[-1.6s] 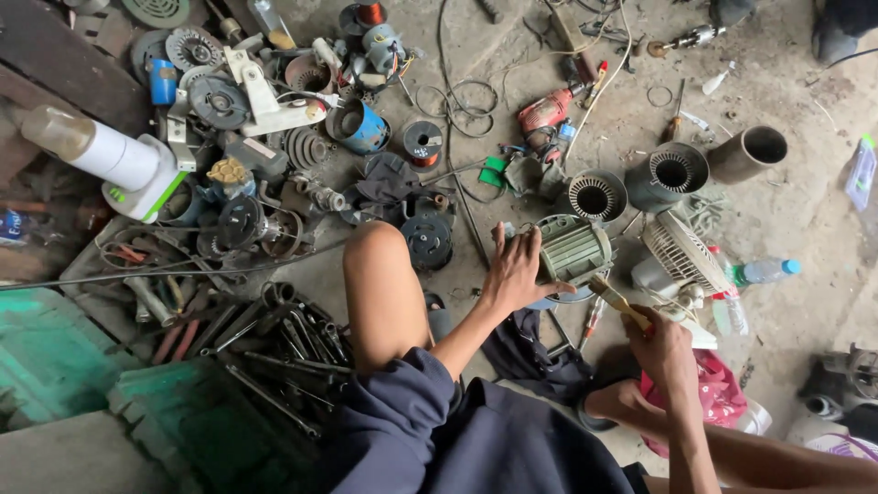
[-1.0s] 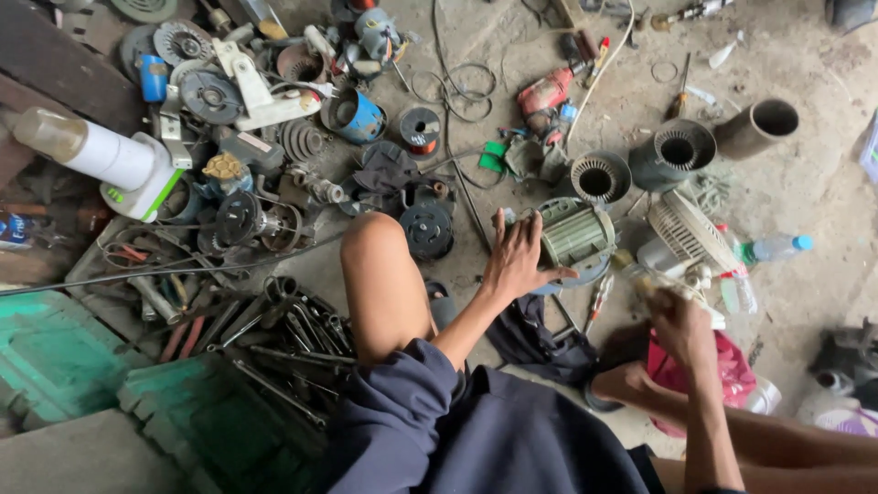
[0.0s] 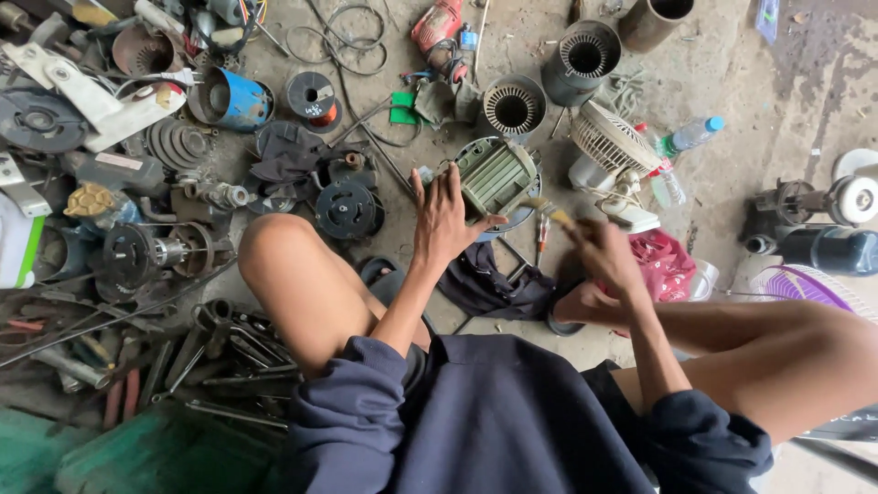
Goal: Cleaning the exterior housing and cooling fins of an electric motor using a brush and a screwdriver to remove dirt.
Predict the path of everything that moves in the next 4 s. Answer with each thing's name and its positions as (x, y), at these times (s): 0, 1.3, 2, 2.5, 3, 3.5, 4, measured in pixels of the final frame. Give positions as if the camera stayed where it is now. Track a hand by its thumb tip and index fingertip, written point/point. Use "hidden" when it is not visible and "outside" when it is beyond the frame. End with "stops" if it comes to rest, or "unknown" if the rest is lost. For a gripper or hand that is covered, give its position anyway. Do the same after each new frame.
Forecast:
paintbrush with red-tipped handle: (560, 217) (484, 285) (568, 204) (552, 214) (520, 248) (517, 242) (545, 205)
left hand: (510, 223)/(453, 165) (503, 221)/(454, 165) (499, 222)/(451, 167) (499, 218)/(450, 162) stops
right hand: (566, 234)/(567, 227) (505, 289)/(506, 288) (564, 227)/(574, 222) (549, 238)/(557, 229) (516, 265)/(512, 254) (527, 261)/(523, 254) (558, 223)/(569, 203)

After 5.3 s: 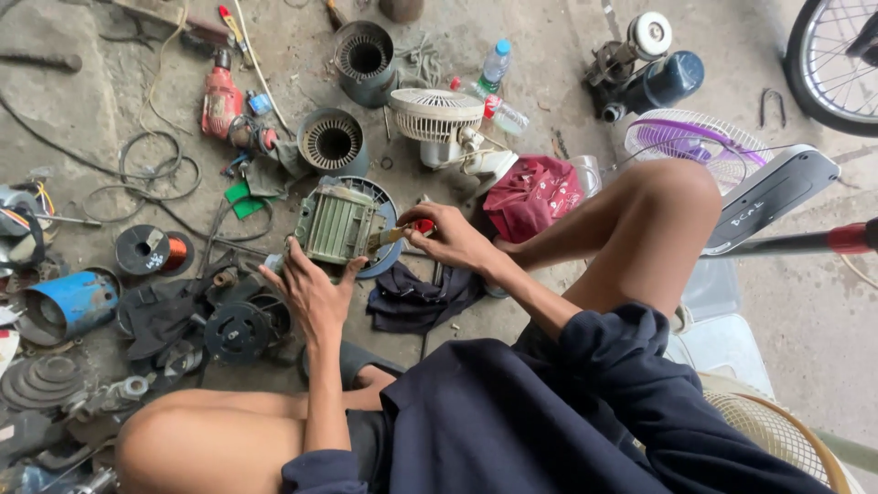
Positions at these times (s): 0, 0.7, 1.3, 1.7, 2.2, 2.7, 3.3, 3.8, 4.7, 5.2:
paintbrush with red-tipped handle: (401, 233) (402, 254) (412, 215) (410, 224) (410, 221) (420, 211) (410, 234) (416, 226) (426, 226) (415, 241)
right hand: (410, 234)/(404, 227) (410, 262)/(399, 256) (415, 227)/(406, 219) (416, 236)/(404, 227) (417, 237)/(408, 229) (427, 234)/(414, 221) (416, 247)/(410, 240) (421, 236)/(421, 232) (427, 234)/(423, 229) (427, 246)/(418, 243)

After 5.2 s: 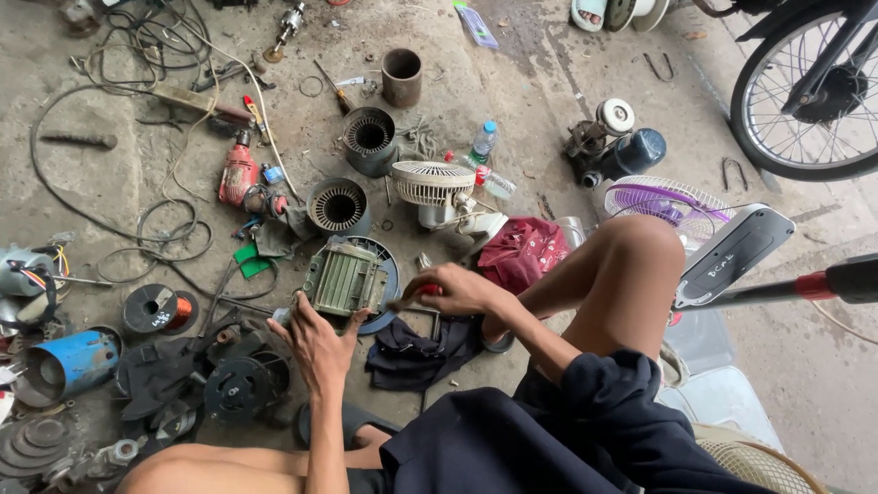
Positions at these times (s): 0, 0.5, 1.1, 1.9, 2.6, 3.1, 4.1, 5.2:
paintbrush with red-tipped handle: (410, 296) (401, 306) (417, 270) (408, 292) (405, 304) (411, 265) (406, 307) (351, 287)
left hand: (371, 311)/(301, 295) (373, 310)/(303, 295) (374, 311)/(304, 296) (374, 309)/(303, 295) (374, 307)/(303, 294) (376, 309)/(305, 297) (359, 307)/(302, 298) (340, 302)/(304, 291)
right hand: (422, 300)/(413, 298) (412, 312)/(413, 301) (430, 282)/(429, 274) (423, 295)/(420, 286) (423, 314)/(427, 298) (432, 277)/(427, 262) (424, 315)/(413, 305) (336, 286)/(349, 283)

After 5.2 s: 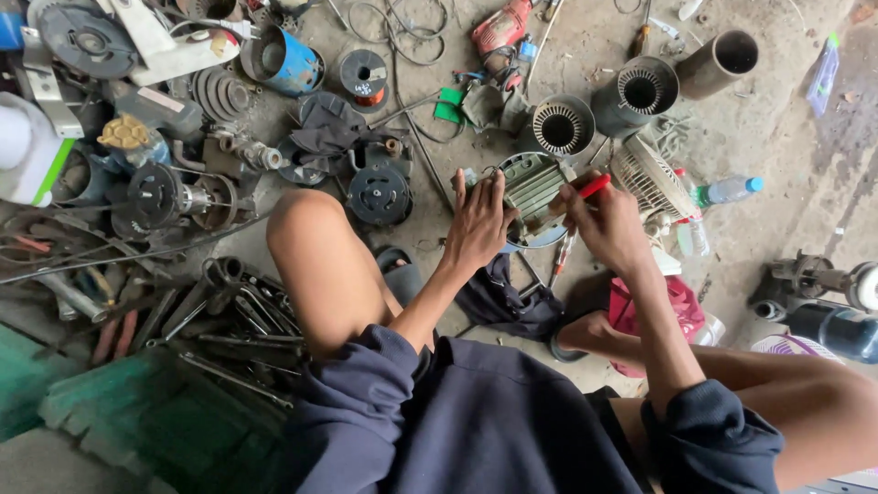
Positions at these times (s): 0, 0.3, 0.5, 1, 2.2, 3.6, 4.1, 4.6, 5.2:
green finned electric motor: (536, 196) (539, 192) (536, 192) (540, 191) (537, 196) (532, 196) (531, 196) (532, 197) (506, 211)
paintbrush with red-tipped handle: (567, 202) (579, 190) (573, 186) (577, 195) (595, 199) (578, 209) (607, 198) (577, 264) (551, 232)
left hand: (519, 205)/(499, 172) (521, 203)/(499, 168) (521, 203)/(500, 169) (522, 204)/(503, 171) (518, 203)/(497, 172) (513, 211)/(496, 174) (509, 209)/(493, 175) (541, 243)/(491, 179) (526, 238)/(509, 187)
right hand: (560, 190)/(565, 198) (575, 181)/(580, 181) (578, 171)/(573, 180) (585, 183)/(585, 182) (583, 202)/(586, 191) (581, 202)/(581, 202) (600, 197)/(603, 187) (568, 244)/(577, 254) (536, 220)/(531, 238)

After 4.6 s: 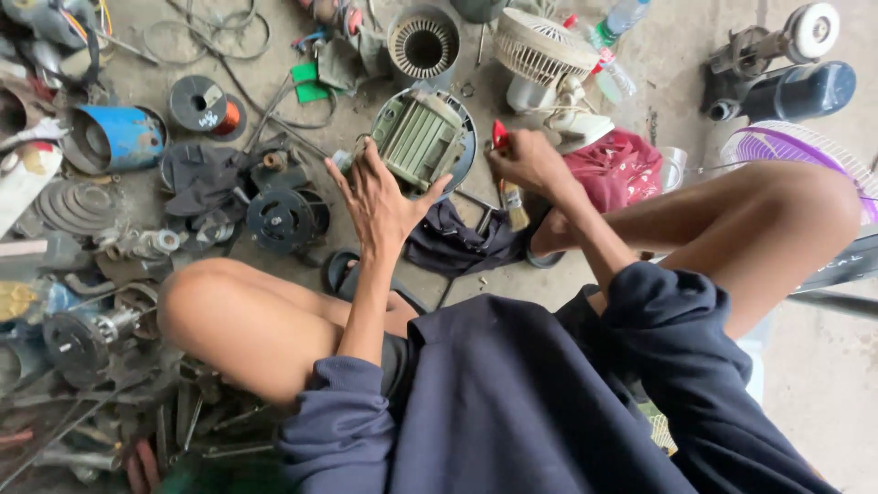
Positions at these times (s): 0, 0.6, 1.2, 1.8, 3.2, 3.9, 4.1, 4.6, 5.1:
green finned electric motor: (418, 139) (407, 161) (395, 158) (383, 146) (413, 145) (430, 129) stops
paintbrush with red-tipped handle: (506, 176) (466, 156) (449, 161) (442, 160) (472, 139) (528, 113) (530, 87) (519, 115) (521, 115)
left hand: (451, 181)/(369, 141) (438, 181)/(393, 138) (436, 166)/(420, 169) (383, 143)/(369, 166) (397, 122)/(375, 150) (415, 87)/(402, 115) (418, 85)/(403, 114) (412, 82)/(399, 112) (413, 79)/(398, 109)
right hand: (487, 162)/(503, 165) (443, 154)/(452, 171) (436, 165)/(443, 174) (420, 164)/(433, 157) (455, 151)/(484, 171) (508, 82)/(498, 108) (543, 56)/(538, 99) (529, 107)/(510, 110) (534, 100)/(510, 106)

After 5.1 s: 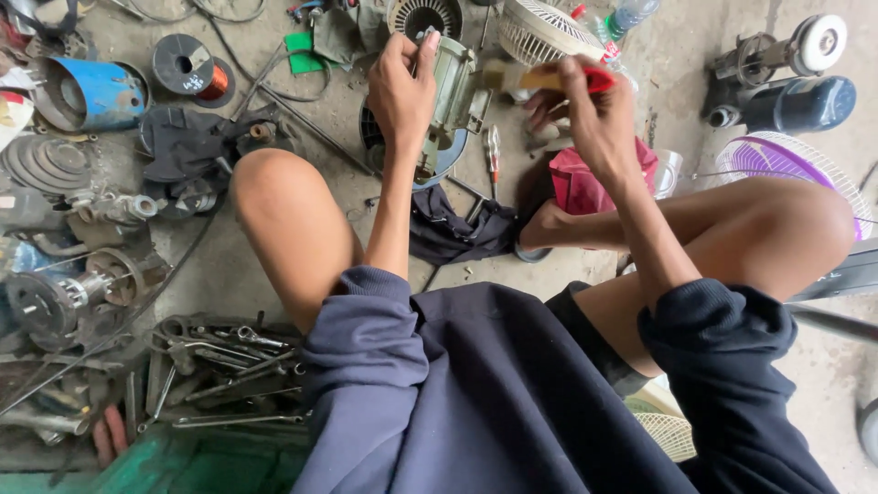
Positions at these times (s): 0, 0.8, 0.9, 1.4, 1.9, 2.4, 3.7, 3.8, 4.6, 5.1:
paintbrush with red-tipped handle: (546, 80) (558, 68) (554, 76) (545, 83) (537, 93) (543, 88) (548, 72) (538, 90) (533, 104) (538, 107)
right hand: (563, 62)/(534, 71) (562, 48)/(538, 69) (541, 65)/(532, 68) (531, 70)/(523, 97) (554, 62)/(536, 103) (547, 72)/(531, 96) (574, 42)/(541, 74) (551, 65)/(531, 94) (544, 79)/(533, 113) (564, 76)/(542, 107)

